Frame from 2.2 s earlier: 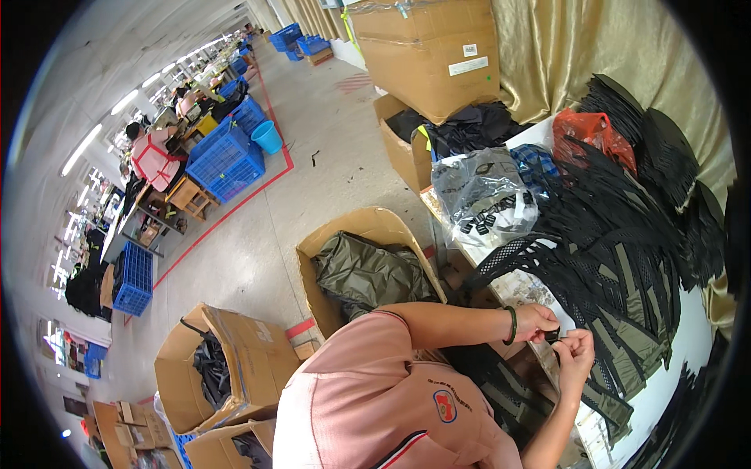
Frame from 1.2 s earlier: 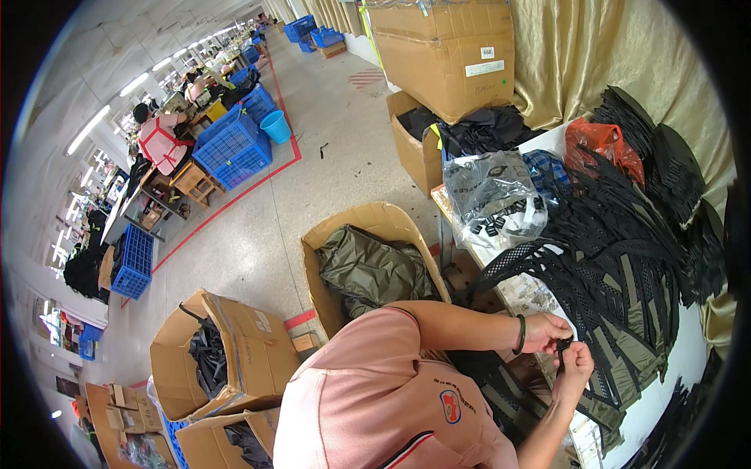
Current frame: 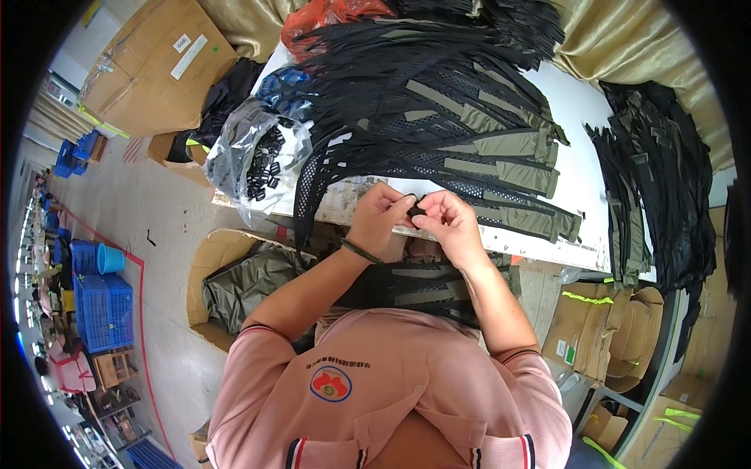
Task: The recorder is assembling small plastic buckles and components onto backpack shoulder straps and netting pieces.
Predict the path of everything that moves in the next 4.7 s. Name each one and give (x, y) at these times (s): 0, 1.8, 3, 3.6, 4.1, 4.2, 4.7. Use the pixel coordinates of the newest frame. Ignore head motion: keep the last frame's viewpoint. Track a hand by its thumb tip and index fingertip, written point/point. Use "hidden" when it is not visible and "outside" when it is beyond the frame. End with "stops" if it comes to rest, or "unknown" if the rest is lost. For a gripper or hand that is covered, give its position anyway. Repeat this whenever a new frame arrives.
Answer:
black mesh and olive shoulder strap: (499, 216) (419, 281) hidden hidden hidden hidden hidden
black mesh and olive shoulder strap: (481, 191) (481, 191) (490, 216) (490, 214) (493, 215) (492, 217) (500, 221)
small black plastic buckle: hidden hidden hidden hidden (306, 167) (351, 184) (400, 207)
left hand: (411, 201)/(405, 204) (341, 274)/(342, 271) (341, 160)/(340, 161) (289, 165)/(285, 154) (307, 168)/(308, 162) (346, 188)/(349, 182) (393, 200)/(397, 204)
right hand: (416, 218)/(423, 209) (458, 296)/(466, 294) (411, 214)/(406, 205) (406, 207)/(404, 203) (402, 208)/(400, 203) (399, 209)/(398, 204) (415, 213)/(408, 213)

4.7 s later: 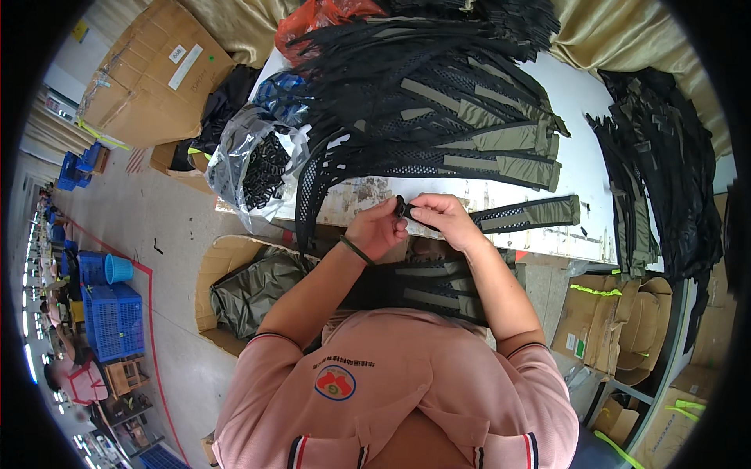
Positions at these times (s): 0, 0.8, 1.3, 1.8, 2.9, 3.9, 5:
black mesh and olive shoulder strap: (499, 218) (488, 213) (505, 225) (499, 221) (503, 223) (514, 227) (416, 283)
small black plastic buckle: (400, 208) (405, 209) (420, 206) (432, 194) (434, 212) (436, 227) hidden
left hand: (393, 200)/(398, 205) (396, 201)/(405, 204) (420, 189)/(417, 197) (431, 201)/(423, 199) (439, 232)/(429, 222) (438, 243)/(434, 235) (380, 165)/(383, 150)
right hand: (415, 213)/(408, 213) (415, 213)/(411, 209) (427, 214)/(424, 207) (432, 214)/(443, 204) (443, 218)/(458, 210) (447, 213)/(443, 217) (426, 160)/(426, 155)

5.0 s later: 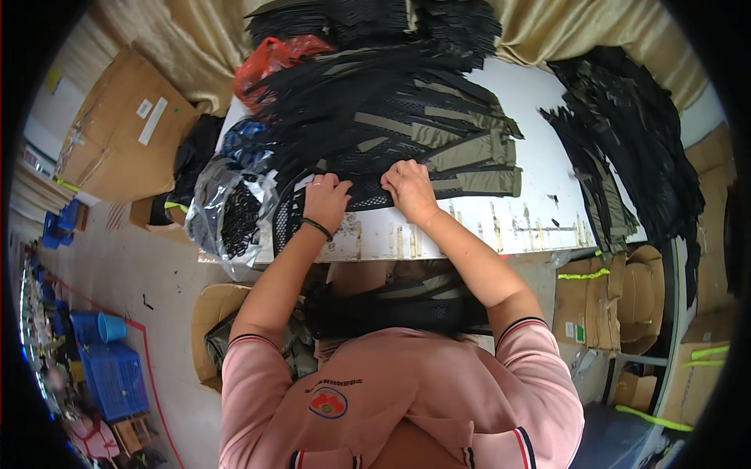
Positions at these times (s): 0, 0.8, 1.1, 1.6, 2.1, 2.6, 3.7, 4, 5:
black mesh and olive shoulder strap: (422, 188) (457, 225) (455, 230) (461, 226) (466, 234) (469, 233) (457, 232) (457, 228) (464, 235)
small black plastic buckle: hidden hidden hidden hidden (365, 238) (375, 242) (379, 241) (387, 236) (392, 268)
left hand: (348, 199)/(349, 183) (359, 255)/(357, 260) (310, 218)/(309, 219) (254, 213)/(246, 200) (356, 237)/(362, 229) (370, 235)/(374, 228) (380, 232)/(382, 232) (379, 235)/(376, 232) (390, 279)/(387, 271)
right hand: (391, 187)/(389, 182) (405, 237)/(397, 218) (372, 240)/(368, 236) (373, 233)/(372, 232) (385, 235)/(380, 237) (387, 246)/(385, 248) (391, 247)/(388, 243) (390, 246)/(397, 234) (405, 249)/(405, 255)

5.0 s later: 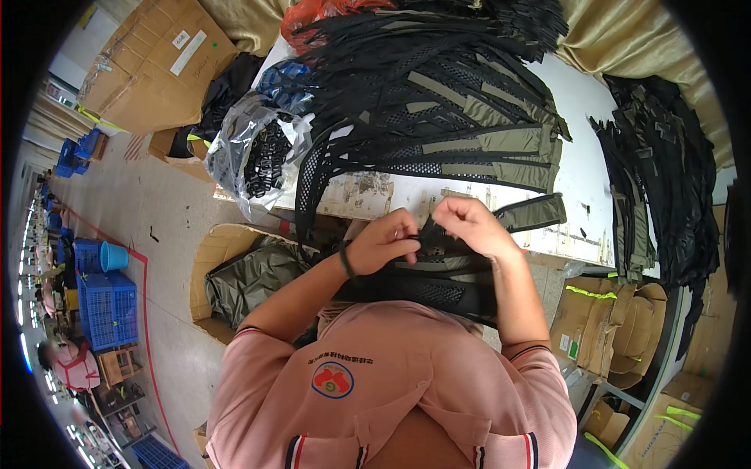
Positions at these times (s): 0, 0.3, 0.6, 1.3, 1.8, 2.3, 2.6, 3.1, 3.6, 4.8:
black mesh and olive shoulder strap: (499, 220) (417, 278) (417, 278) hidden hidden hidden hidden hidden hidden hidden
black mesh and olive shoulder strap: (444, 169) (446, 171) (463, 185) (488, 215) (493, 213) (491, 210) (494, 210) (494, 218) (502, 225) (500, 226)
small black plastic buckle: hidden hidden hidden hidden hidden hidden (276, 158) (389, 188) (402, 198) (412, 198)
left hand: (417, 248)/(415, 240) (341, 274)/(337, 268) (379, 187)/(380, 175) (388, 210)/(387, 205) (291, 156)/(279, 155) (288, 161)/(278, 156) (285, 165)/(276, 163) (378, 186)/(381, 181) (396, 199)/(395, 188) (406, 210)/(404, 202)
right hand: (438, 221)/(436, 227) (465, 187)/(473, 169) (461, 220)/(476, 197) (410, 211)/(408, 205) (404, 205)/(402, 201) (401, 199)/(400, 198) (398, 200)/(397, 198) (397, 204)/(393, 205) (408, 214)/(404, 217) (420, 201)/(415, 202)

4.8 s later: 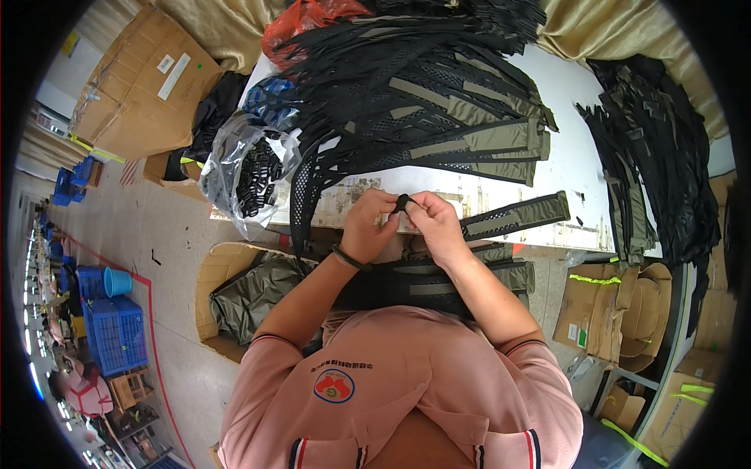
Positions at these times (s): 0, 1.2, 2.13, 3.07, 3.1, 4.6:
black mesh and olive shoulder strap: (490, 223) (493, 216) (480, 208) (419, 283) (419, 283) hidden
black mesh and olive shoulder strap: (440, 147) (440, 147) (440, 147) (443, 147) (440, 146) (480, 212)
left hand: (395, 217)/(392, 209) (394, 207)/(395, 209) (407, 226)/(403, 216) (329, 273)/(325, 262) (326, 273)/(319, 258) (282, 171)/(273, 165)
right hand: (408, 206)/(404, 207) (410, 224)/(405, 220) (409, 217)/(424, 212) (461, 168)/(458, 157) (462, 153)/(459, 141) (392, 219)/(390, 214)

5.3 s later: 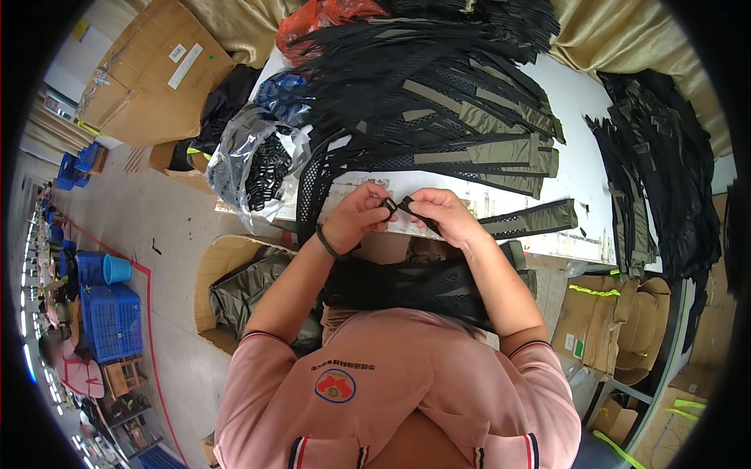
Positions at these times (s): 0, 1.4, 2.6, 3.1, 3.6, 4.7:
black mesh and olive shoulder strap: (499, 225) (503, 223) (493, 215) (508, 230) (500, 223) (435, 276)
small black plastic buckle: (388, 205) (410, 206) (425, 210) (423, 236) (428, 247) hidden
left hand: (384, 211)/(386, 200) (405, 207)/(412, 199) (423, 229)/(422, 212) (423, 248)/(423, 238) (423, 255)/(424, 245) (370, 249)/(366, 238)
right hand: (414, 208)/(408, 208) (425, 217)/(418, 209) (434, 208)/(440, 202) (443, 218)/(438, 222) (433, 236)/(431, 236) (467, 167)/(466, 157)

